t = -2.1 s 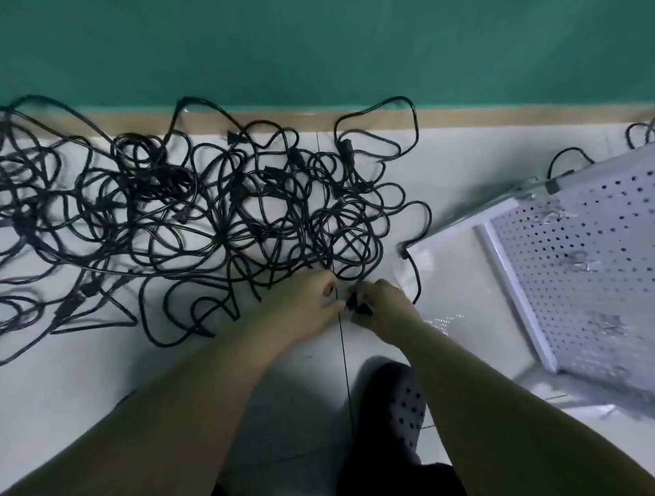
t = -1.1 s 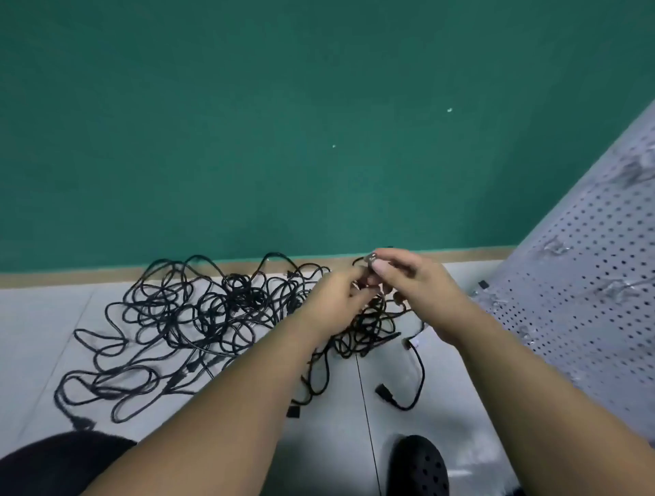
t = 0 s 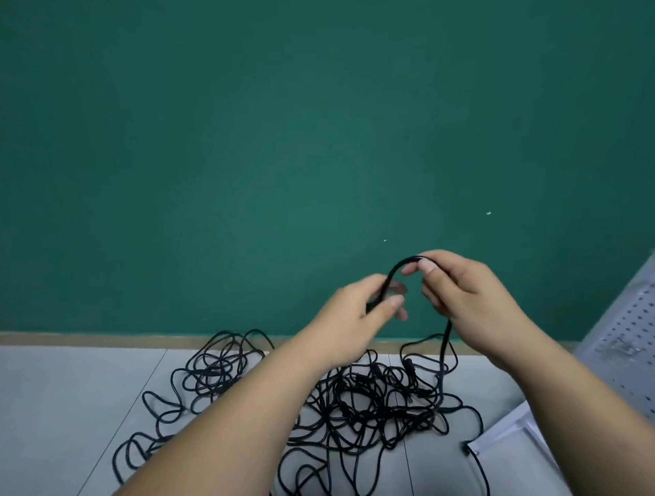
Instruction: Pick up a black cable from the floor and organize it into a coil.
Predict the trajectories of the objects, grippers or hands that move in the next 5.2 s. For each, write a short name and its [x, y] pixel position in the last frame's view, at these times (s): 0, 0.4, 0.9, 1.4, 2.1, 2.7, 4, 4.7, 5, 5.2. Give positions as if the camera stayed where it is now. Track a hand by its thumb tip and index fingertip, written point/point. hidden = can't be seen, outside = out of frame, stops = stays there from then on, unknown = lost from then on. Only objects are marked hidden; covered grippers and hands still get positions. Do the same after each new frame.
black power cable: [435, 281] [388, 248] [367, 259] [364, 275] [303, 275] [370, 267] [344, 267] [353, 270] [355, 269] [356, 279]
left hand: [395, 295]/[400, 296] [330, 251]/[344, 267] [349, 266]/[364, 266] [365, 272]/[378, 275] [298, 255]/[311, 250] [371, 279]/[375, 284] [339, 256]/[359, 257] [349, 266]/[364, 270] [354, 274]/[364, 287] [362, 285]/[365, 292]
right hand: [423, 264]/[406, 275] [396, 274]/[385, 287] [367, 271]/[362, 286] [366, 277]/[369, 279] [374, 291]/[370, 298] [378, 260]/[379, 250] [362, 256]/[360, 265] [366, 254]/[377, 279] [372, 256]/[380, 279] [368, 252]/[380, 276]

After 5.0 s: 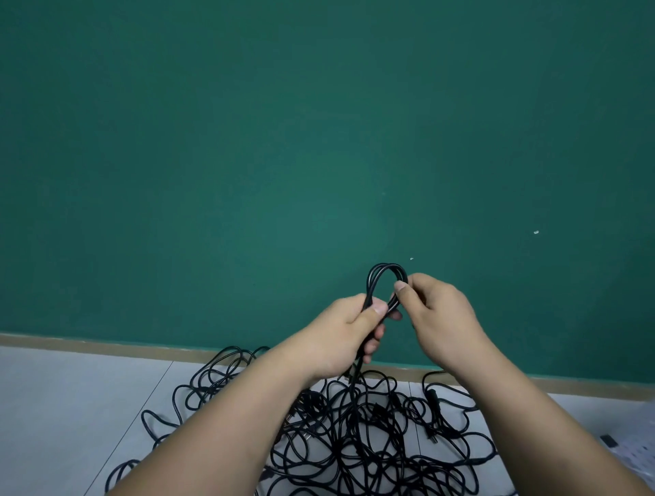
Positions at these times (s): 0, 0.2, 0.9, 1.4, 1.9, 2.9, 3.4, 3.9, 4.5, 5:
black power cable: [381, 299] [383, 311] [274, 258] [377, 290] [357, 292] [370, 294] [326, 276] [266, 265] [375, 305] [335, 281]
left hand: [380, 305]/[392, 320] [390, 319]/[393, 328] [283, 259]/[294, 261] [386, 285]/[394, 303] [360, 291]/[374, 300] [371, 295]/[384, 295] [336, 275]/[347, 276] [275, 264]/[284, 259] [397, 295]/[402, 327] [345, 276]/[356, 292]
right hand: [402, 284]/[412, 312] [398, 279]/[413, 309] [369, 336]/[368, 350] [395, 284]/[397, 278] [379, 312]/[391, 304] [388, 278]/[399, 310] [365, 320]/[371, 343] [381, 304]/[371, 302] [394, 282]/[400, 277] [395, 299]/[386, 301]

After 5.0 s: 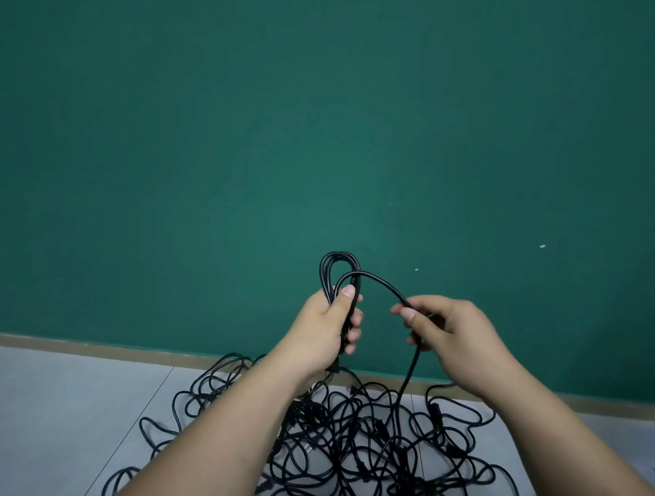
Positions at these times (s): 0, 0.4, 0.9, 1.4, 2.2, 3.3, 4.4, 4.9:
black power cable: [342, 291] [375, 300] [388, 312] [398, 330] [340, 292] [386, 321] [377, 302] [377, 310]
left hand: [352, 287]/[362, 303] [386, 306]/[394, 323] [401, 322]/[408, 336] [407, 354]/[402, 363] [352, 289]/[357, 301] [396, 304]/[402, 347] [388, 312]/[397, 325] [386, 318]/[394, 333]
right hand: [403, 311]/[393, 313] [399, 287]/[405, 276] [412, 287]/[403, 302] [389, 303]/[390, 307] [393, 326]/[372, 349] [401, 298]/[409, 288] [410, 281]/[409, 289] [402, 296]/[402, 302]

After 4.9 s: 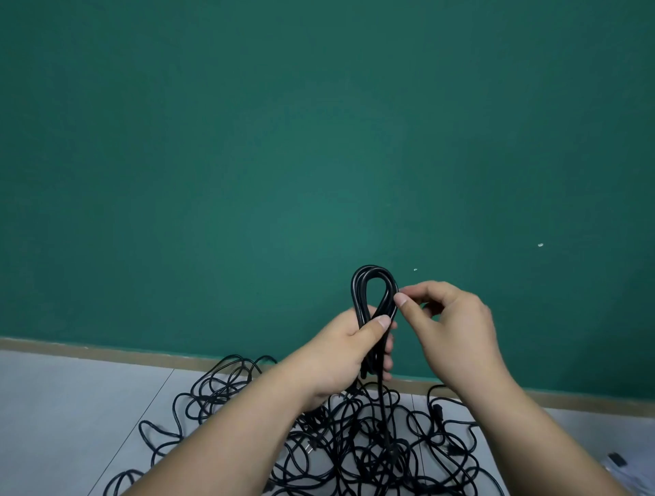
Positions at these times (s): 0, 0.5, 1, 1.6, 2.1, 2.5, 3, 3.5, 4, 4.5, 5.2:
black power cable: [375, 310] [321, 280] [280, 257] [369, 304] [339, 292] [350, 293] [380, 308] [374, 310] [346, 294] [354, 332] [378, 306]
left hand: [384, 317]/[391, 332] [337, 270]/[345, 274] [293, 256]/[301, 262] [373, 278]/[395, 320] [364, 292]/[362, 304] [363, 301]/[355, 304] [382, 309]/[380, 328] [393, 324]/[385, 337] [362, 313]/[349, 319] [348, 347]/[340, 339] [385, 319]/[371, 319]
right hand: [399, 295]/[399, 301] [375, 345]/[363, 370] [392, 329]/[389, 327] [397, 296]/[428, 293] [397, 323]/[398, 321] [425, 271]/[409, 267] [420, 283]/[400, 279] [426, 280]/[414, 278] [386, 327]/[382, 334] [352, 356]/[352, 354] [389, 330]/[390, 351]

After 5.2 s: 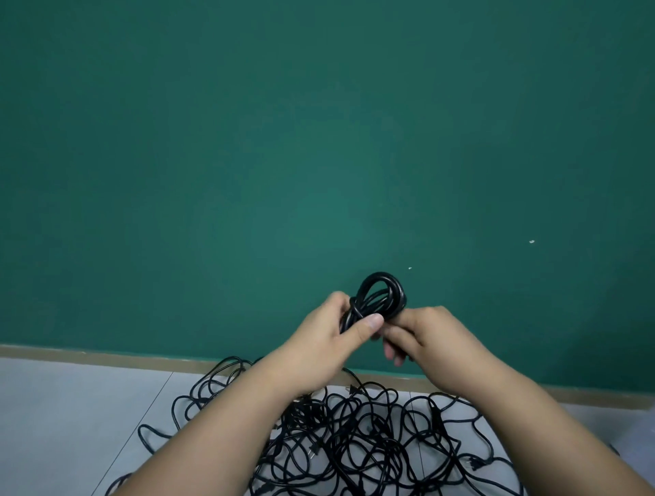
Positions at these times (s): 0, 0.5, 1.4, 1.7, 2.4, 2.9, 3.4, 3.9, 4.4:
black power cable: [372, 305] [359, 281] [343, 287] [354, 289] [366, 282] [386, 289] [367, 291] [392, 296] [384, 296]
left hand: [379, 318]/[366, 317] [348, 277]/[358, 297] [345, 277]/[351, 277] [352, 278]/[363, 278] [364, 269]/[367, 274] [379, 282]/[383, 287] [362, 275]/[367, 289] [383, 297]/[385, 295] [385, 295]/[379, 292]
right hand: [384, 328]/[385, 349] [371, 313]/[366, 324] [366, 304]/[365, 317] [370, 294]/[365, 320] [366, 298]/[379, 266] [393, 287]/[393, 276] [365, 311]/[373, 273] [391, 288]/[385, 291] [397, 299]/[392, 326]

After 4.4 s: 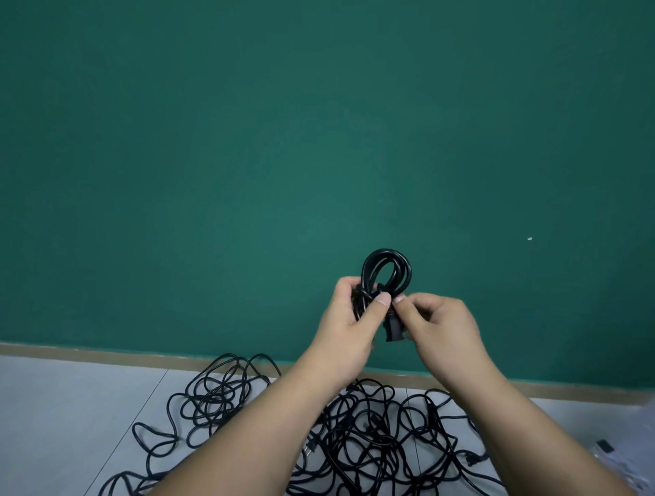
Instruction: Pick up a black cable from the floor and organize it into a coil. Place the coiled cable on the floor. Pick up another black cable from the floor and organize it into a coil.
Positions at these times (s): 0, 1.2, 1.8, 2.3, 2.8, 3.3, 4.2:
black power cable: [382, 292] outside outside outside stops
black power cable: hidden outside outside outside outside outside [440, 318]
left hand: [383, 291]/[377, 288] outside/[513, 489] outside outside outside outside [413, 330]/[412, 300]
right hand: [394, 295]/[390, 322] outside outside outside outside outside [449, 324]/[435, 318]

